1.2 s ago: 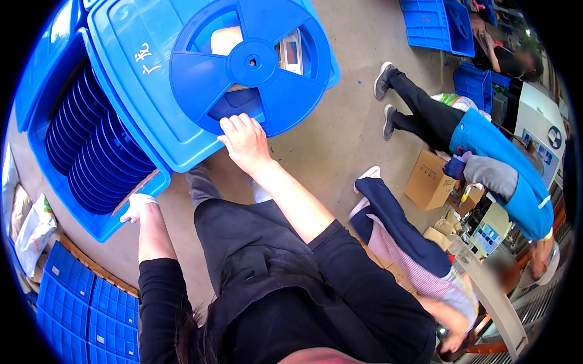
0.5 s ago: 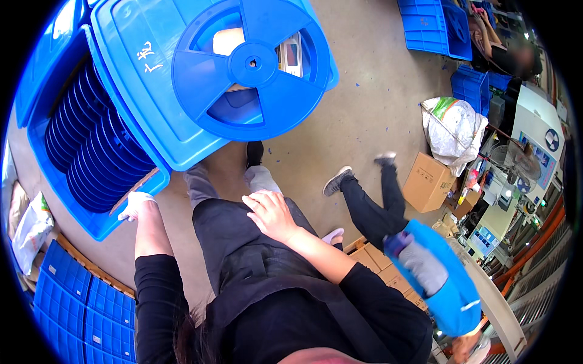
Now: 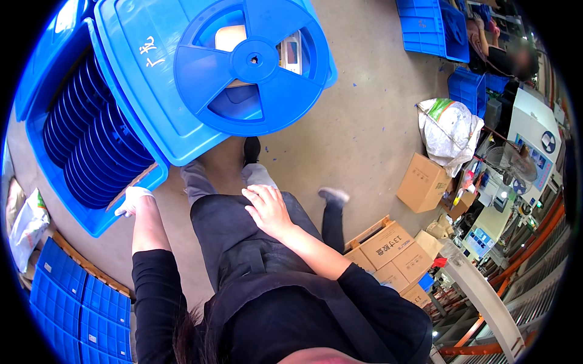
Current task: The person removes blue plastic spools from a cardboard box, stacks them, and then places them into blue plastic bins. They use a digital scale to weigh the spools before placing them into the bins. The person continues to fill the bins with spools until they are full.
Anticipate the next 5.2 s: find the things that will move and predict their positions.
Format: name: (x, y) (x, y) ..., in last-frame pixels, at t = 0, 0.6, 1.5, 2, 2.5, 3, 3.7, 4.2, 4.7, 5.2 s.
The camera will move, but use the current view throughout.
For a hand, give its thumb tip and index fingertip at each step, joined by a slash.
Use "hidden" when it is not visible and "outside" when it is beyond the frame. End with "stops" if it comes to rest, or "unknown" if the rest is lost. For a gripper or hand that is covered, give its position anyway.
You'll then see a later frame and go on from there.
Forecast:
blue plastic spool: (254, 60) (254, 60) (267, 58) (217, 11) (137, 91) (125, 128) (111, 135) (111, 135) (111, 135) hidden
blue plastic spool: hidden hidden hidden hidden hidden hidden hidden (83, 183) (94, 164) (59, 213)
left hand: (118, 206)/(125, 207) (118, 214)/(124, 211) (130, 192)/(121, 214) (135, 190)/(124, 210) (113, 167)/(101, 153) (112, 167)/(102, 153) (107, 202)/(92, 202) (100, 224)/(96, 236) (101, 222)/(97, 231) (99, 222)/(96, 230)
right hand: (249, 209)/(246, 191) (245, 210)/(241, 193) (243, 132)/(243, 113) (210, 164)/(207, 141) (140, 100)/(127, 113) (122, 101)/(125, 116) (108, 174)/(106, 147) (93, 185)/(84, 176) (91, 160)/(88, 149) (61, 218)/(58, 209)

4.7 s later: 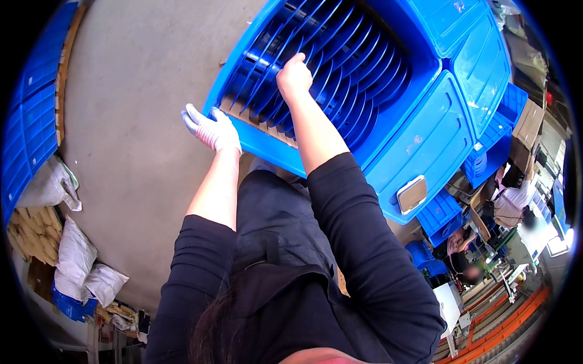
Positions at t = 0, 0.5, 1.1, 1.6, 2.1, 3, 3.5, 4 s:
blue plastic spool: (280, 73) (306, 103) (428, 268) (417, 202) (412, 182) (403, 179) stops
left hand: (211, 110)/(188, 106) (207, 106)/(187, 102) (292, 146)/(262, 137) (288, 154)/(273, 150) (290, 153)/(275, 148) (290, 155)/(274, 149) (286, 153)/(273, 150) (281, 151)/(270, 147)
right hand: (286, 69)/(298, 61) (332, 136)/(339, 123) (405, 304)/(418, 285) (385, 223)/(389, 220) (379, 205)/(383, 201) (371, 210)/(386, 199) (322, 245)/(336, 232) (326, 243)/(339, 230)

